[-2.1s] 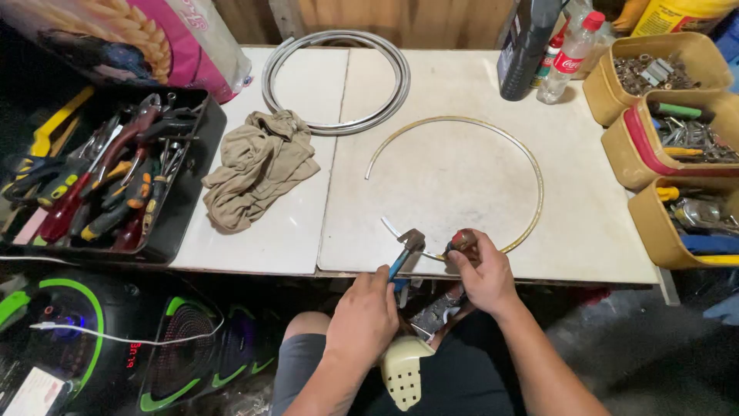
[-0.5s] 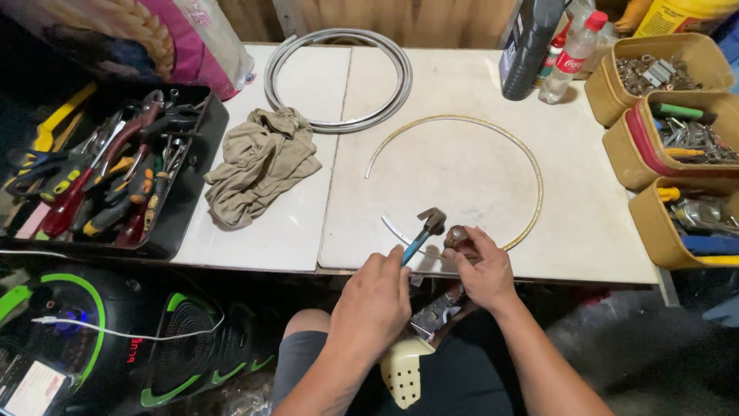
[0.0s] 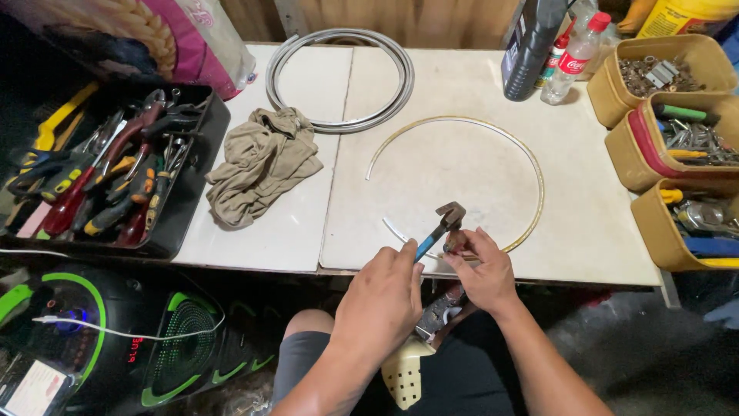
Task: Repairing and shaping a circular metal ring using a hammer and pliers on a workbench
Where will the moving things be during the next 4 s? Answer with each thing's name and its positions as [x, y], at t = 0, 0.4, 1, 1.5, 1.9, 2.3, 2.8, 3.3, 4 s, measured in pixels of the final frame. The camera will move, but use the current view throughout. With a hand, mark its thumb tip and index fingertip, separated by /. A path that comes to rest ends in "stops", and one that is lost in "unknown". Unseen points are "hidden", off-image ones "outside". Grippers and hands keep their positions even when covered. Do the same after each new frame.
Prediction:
claw hammer with blue handle: [428, 243] [431, 242] [421, 237] [440, 240] [446, 233] [448, 236] [442, 219] [446, 226] [454, 238]
left hand: [420, 272]/[413, 241] [421, 273]/[414, 241] [410, 270]/[403, 238] [420, 277]/[428, 238] [419, 280]/[434, 233] [419, 281]/[437, 238] [415, 268]/[431, 223] [417, 274]/[433, 232] [423, 286]/[441, 243]

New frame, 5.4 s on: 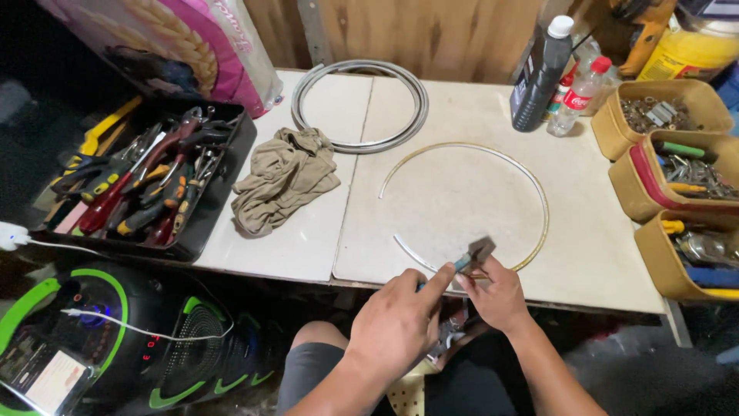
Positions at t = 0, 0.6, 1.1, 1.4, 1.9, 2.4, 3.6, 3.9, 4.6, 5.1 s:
claw hammer with blue handle: [462, 263] [459, 269] [456, 273] [455, 245] [446, 251] [419, 257] [417, 259] [419, 258] [455, 285] [437, 247]
open gold and silver metal ring: [546, 211] [546, 211] [543, 210] [542, 209] [554, 209] [560, 210] [558, 208] [557, 207] [558, 206] [563, 204]
left hand: [429, 308]/[449, 267] [429, 315]/[447, 272] [429, 314]/[446, 272] [432, 293]/[443, 248] [423, 292]/[433, 256] [402, 296]/[411, 261] [403, 293]/[409, 261] [403, 294]/[411, 262] [426, 349]/[451, 286] [412, 285]/[427, 251]
right hand: [459, 278]/[463, 262] [462, 277]/[459, 264] [465, 276]/[459, 262] [465, 275]/[468, 251] [466, 267]/[473, 257] [479, 282]/[464, 258] [463, 269]/[475, 253] [465, 274]/[470, 256] [458, 274]/[459, 269] [459, 270]/[466, 251]

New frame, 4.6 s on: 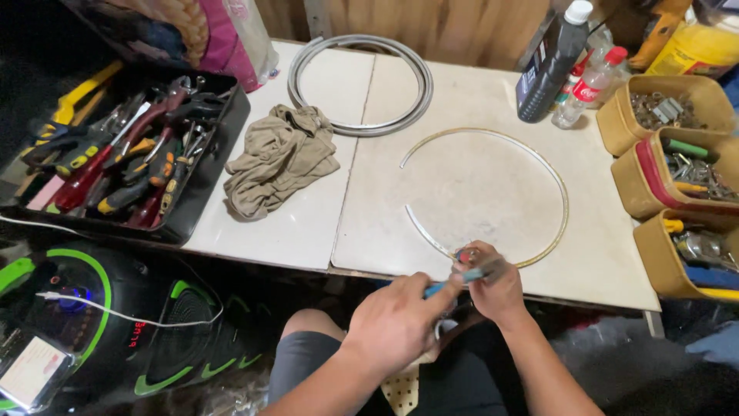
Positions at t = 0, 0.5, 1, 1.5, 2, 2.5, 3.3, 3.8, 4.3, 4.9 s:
claw hammer with blue handle: [462, 278] [444, 239] [424, 241] stops
red-handled chisel tool with metal cap: [468, 257] [468, 249] [473, 244] [477, 235] [474, 244] [469, 236] [470, 250] [475, 232] [465, 243] [465, 230]
open gold and silver metal ring: [566, 201] [570, 199] [571, 201] [571, 201] [572, 201] [572, 203] [573, 199] [566, 198] [571, 200] [583, 211]
left hand: [429, 342]/[459, 280] [417, 277]/[433, 243] [403, 270]/[416, 247] stops
right hand: [460, 265]/[460, 260] [460, 261]/[468, 243] [467, 253]/[468, 236] [468, 236]/[467, 233] [465, 251]/[471, 240] [469, 224]/[471, 230] [461, 260]/[464, 244] [469, 233]/[473, 237] [453, 255]/[461, 241] [458, 232]/[463, 243]

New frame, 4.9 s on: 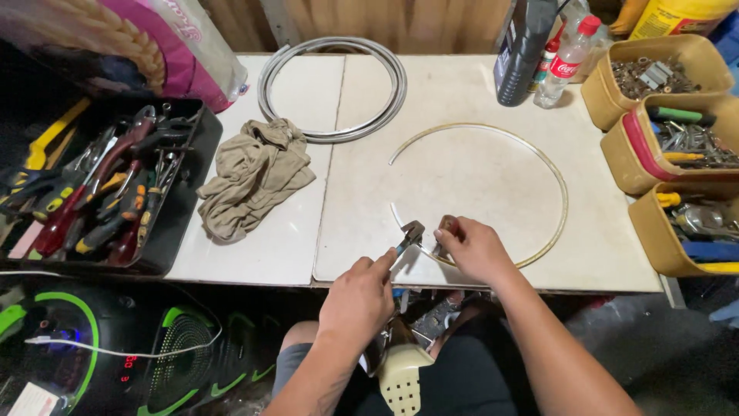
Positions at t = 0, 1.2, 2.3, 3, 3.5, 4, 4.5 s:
claw hammer with blue handle: [401, 247] [402, 249] [402, 249] [441, 233] [401, 253] [409, 249] [410, 250]
red-handled chisel tool with metal cap: [447, 229] [443, 232] [453, 251] [446, 249] [451, 246] [452, 242] [453, 237]
open gold and silver metal ring: [566, 198] [580, 215] [573, 208] stops
left hand: [385, 282]/[393, 249] [387, 279]/[397, 256] [388, 282]/[396, 257] [406, 286]/[426, 239] [378, 285]/[394, 255] [387, 282]/[401, 255] [387, 281]/[402, 255]
right hand: [440, 231]/[447, 242] [434, 237]/[441, 244] [440, 260]/[449, 256] [438, 262]/[442, 253] [437, 258]/[444, 243] [442, 247]/[444, 243] [447, 236]/[450, 246]

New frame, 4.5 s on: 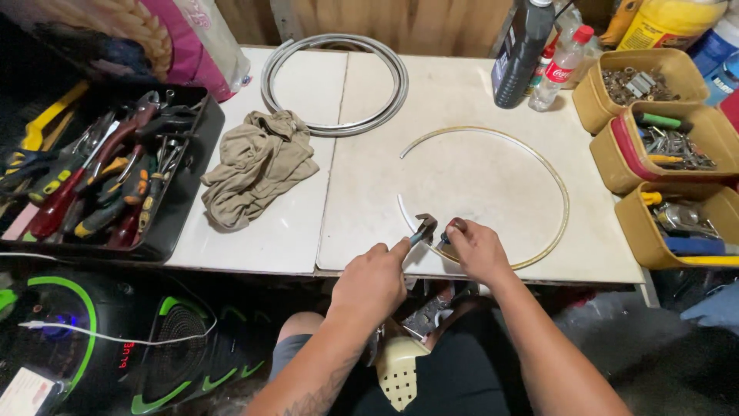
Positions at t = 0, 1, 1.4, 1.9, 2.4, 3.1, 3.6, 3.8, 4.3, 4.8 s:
claw hammer with blue handle: [415, 239] [400, 254] [333, 233] [333, 232] [330, 238] [328, 239] [321, 238] [328, 231] [316, 245] [316, 245]
red-handled chisel tool with metal cap: [453, 230] [456, 238] [507, 253] [531, 297] [563, 344] [648, 307] [511, 284] [514, 282] [531, 273] [474, 223]
open gold and silver metal ring: [567, 201] [577, 211] [578, 213] [592, 223] [499, 330] [578, 265] [573, 209] [574, 206] [572, 204] [522, 177]
left hand: [392, 269]/[407, 244] [386, 278]/[397, 260] [327, 263]/[327, 240] [340, 273]/[328, 242] [327, 266]/[314, 242] [315, 277]/[308, 247] [299, 275]/[296, 248] [326, 258]/[317, 233] [421, 248]/[424, 241] [424, 248]/[423, 242]
right hand: [448, 229]/[449, 239] [451, 242]/[455, 235] [495, 262]/[499, 246] [515, 296]/[518, 282] [570, 312]/[552, 319] [614, 285]/[619, 274] [515, 289]/[498, 276] [503, 277]/[498, 271] [509, 272]/[520, 248] [468, 236]/[475, 206]

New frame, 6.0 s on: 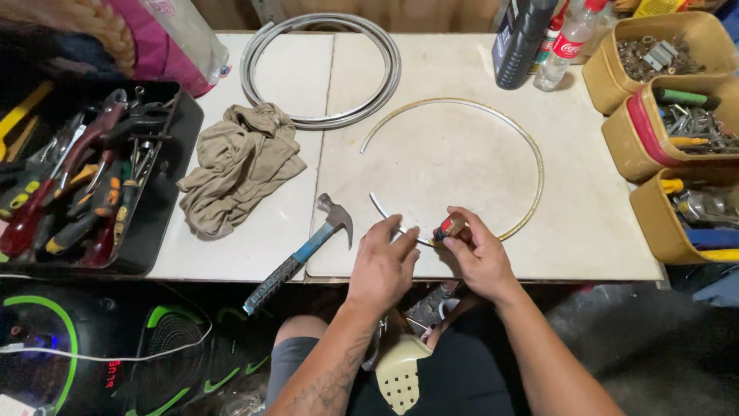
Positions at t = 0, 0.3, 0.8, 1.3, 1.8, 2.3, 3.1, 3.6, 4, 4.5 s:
claw hammer with blue handle: [305, 252] [319, 239] [325, 240] [426, 237] [435, 236] [399, 247] stops
red-handled chisel tool with metal cap: [449, 226] [454, 223] [450, 223] [446, 230] [446, 230] [444, 227] [462, 216] [451, 253] [453, 247] [469, 276]
left hand: [416, 250]/[416, 231] [327, 260]/[312, 233] [319, 265]/[317, 243] [407, 275]/[412, 234] [415, 274]/[420, 229] [388, 277]/[389, 244] stops
right hand: [446, 239]/[449, 208] [450, 235]/[454, 203] [448, 239]/[449, 209] [444, 242]/[439, 224] [442, 244]/[439, 214] [442, 237]/[437, 220] [462, 213]/[463, 203] [445, 253]/[442, 245] [449, 250]/[447, 248] [448, 274]/[455, 269]

